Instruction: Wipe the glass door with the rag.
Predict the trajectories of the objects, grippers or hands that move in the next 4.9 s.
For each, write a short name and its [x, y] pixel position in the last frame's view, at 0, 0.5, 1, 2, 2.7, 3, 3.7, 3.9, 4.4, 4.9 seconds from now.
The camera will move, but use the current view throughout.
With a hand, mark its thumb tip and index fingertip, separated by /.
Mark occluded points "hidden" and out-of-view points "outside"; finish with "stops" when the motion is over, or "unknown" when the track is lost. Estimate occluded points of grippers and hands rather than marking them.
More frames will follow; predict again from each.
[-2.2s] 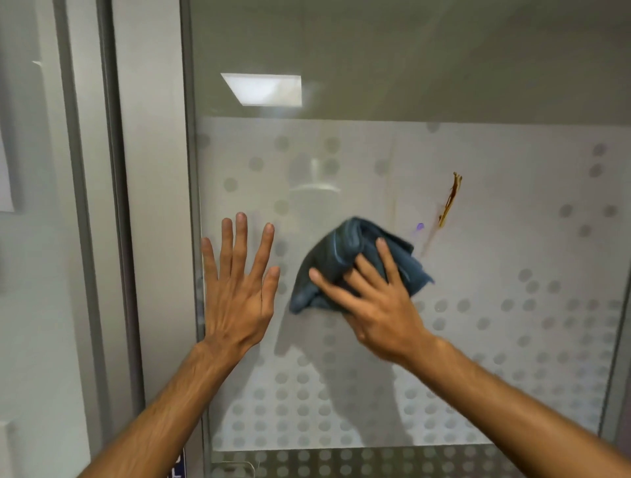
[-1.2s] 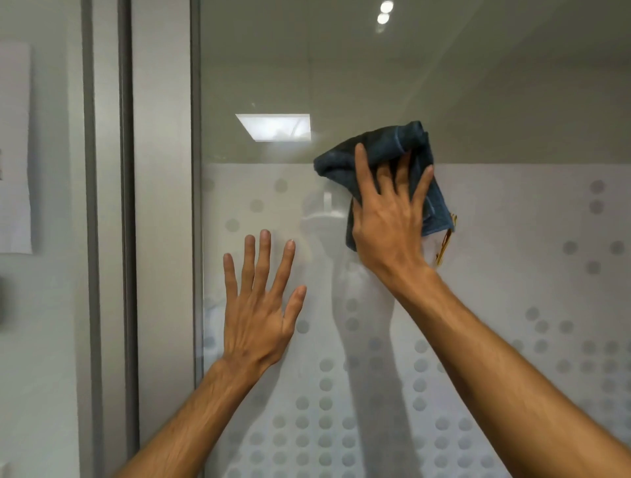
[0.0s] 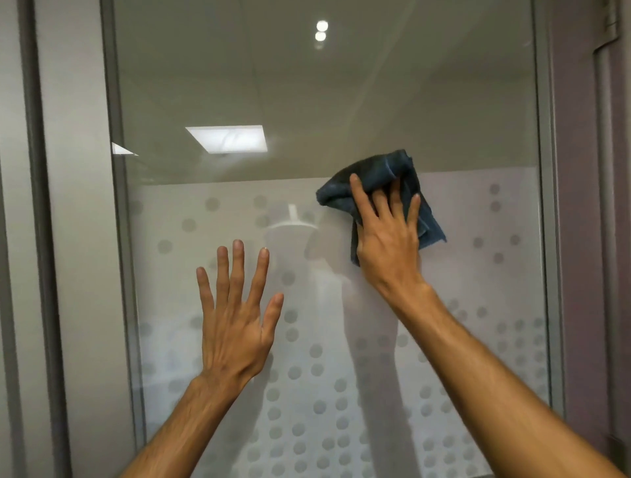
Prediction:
blue cleaning rag: [383, 199] [386, 321] [423, 223] [449, 255] [394, 370] [379, 262] [321, 252] [313, 234] [306, 402] [362, 245]
left hand: [277, 295]/[256, 251] [314, 289]/[295, 246] [334, 288]/[313, 246] [345, 311]/[325, 271] [308, 338]/[287, 296] [275, 324]/[253, 282] [230, 310]/[210, 266] [216, 300]/[201, 259] [241, 308]/[222, 265] [257, 306]/[236, 262]
right hand: [368, 221]/[365, 175] [372, 337]/[358, 299] [406, 242]/[413, 199] [432, 269]/[441, 231] [391, 377]/[363, 361] [359, 283]/[359, 239] [310, 271]/[289, 230] [292, 265]/[279, 220] [317, 422]/[271, 419] [343, 274]/[336, 232]

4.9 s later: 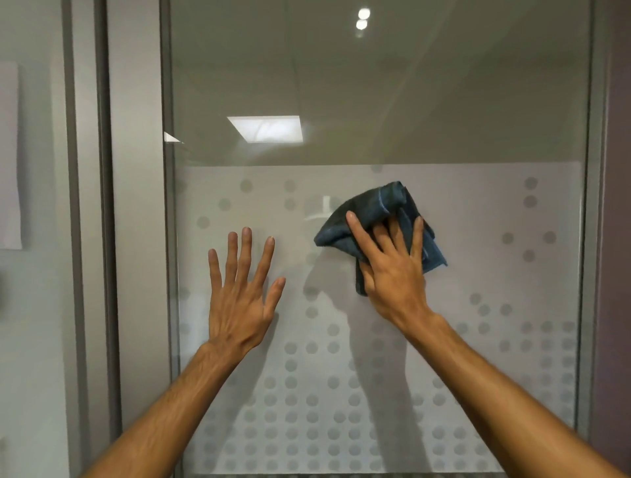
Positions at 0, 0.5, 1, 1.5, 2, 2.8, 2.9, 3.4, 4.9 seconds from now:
blue cleaning rag: [383, 231] [383, 369] [473, 246] [434, 387] [420, 288] [414, 439] [417, 437] outside outside
left hand: [280, 281]/[263, 240] [297, 286]/[281, 244] [317, 290]/[303, 250] [343, 310]/[329, 269] [343, 312]/[328, 272] [364, 379]/[347, 327] [386, 430]/[359, 367] outside/[382, 467] outside
right hand: [362, 258]/[358, 217] [396, 385]/[353, 376] [456, 273]/[459, 231] [431, 412]/[405, 378] [410, 320]/[395, 277] [414, 463]/[385, 443] [419, 464]/[392, 432] outside/[388, 457] outside

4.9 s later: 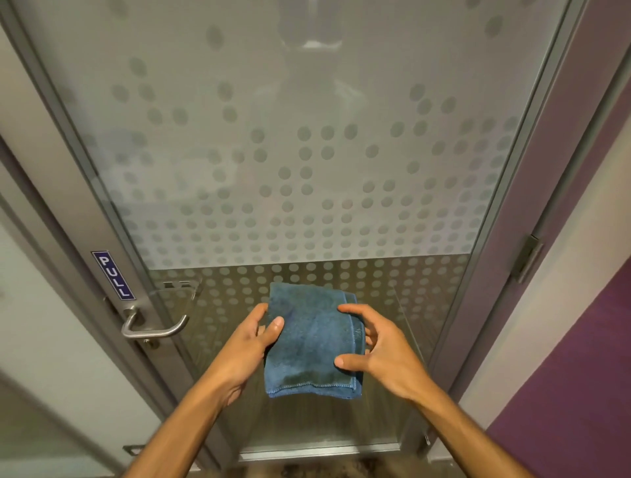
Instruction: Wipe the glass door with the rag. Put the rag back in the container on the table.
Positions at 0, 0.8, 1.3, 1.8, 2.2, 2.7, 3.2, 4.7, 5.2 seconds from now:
blue cleaning rag: [313, 341] [293, 394] outside outside hidden hidden hidden hidden hidden
left hand: [286, 321]/[292, 308] [272, 403]/[263, 384] outside outside unknown
right hand: [336, 368]/[338, 314] [315, 390]/[311, 358] outside outside unknown

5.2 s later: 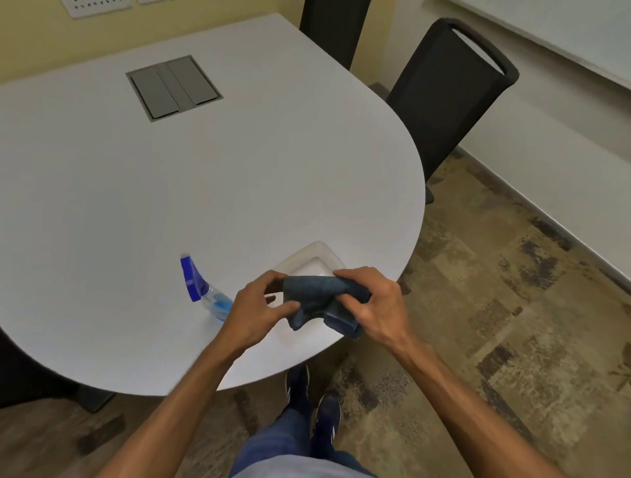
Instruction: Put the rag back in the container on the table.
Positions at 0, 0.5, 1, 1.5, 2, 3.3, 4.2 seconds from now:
blue cleaning rag: [323, 301] [324, 270] [322, 265] [320, 269] [322, 269] [317, 272] [317, 272]
blue spray bottle: [208, 294] [208, 294] [208, 294] [208, 294] [208, 294] [210, 291] [280, 262]
left hand: [298, 302]/[286, 277] [304, 245]/[299, 238] [315, 238]/[310, 234] [315, 257]/[317, 251] [319, 262]/[314, 249] [199, 338]/[189, 328] [228, 309]/[223, 293]
right hand: [341, 294]/[337, 272] [334, 269]/[342, 250] [330, 274]/[335, 260] [321, 287]/[326, 275] [326, 288]/[326, 277] [201, 312]/[208, 288] [258, 272]/[275, 256]

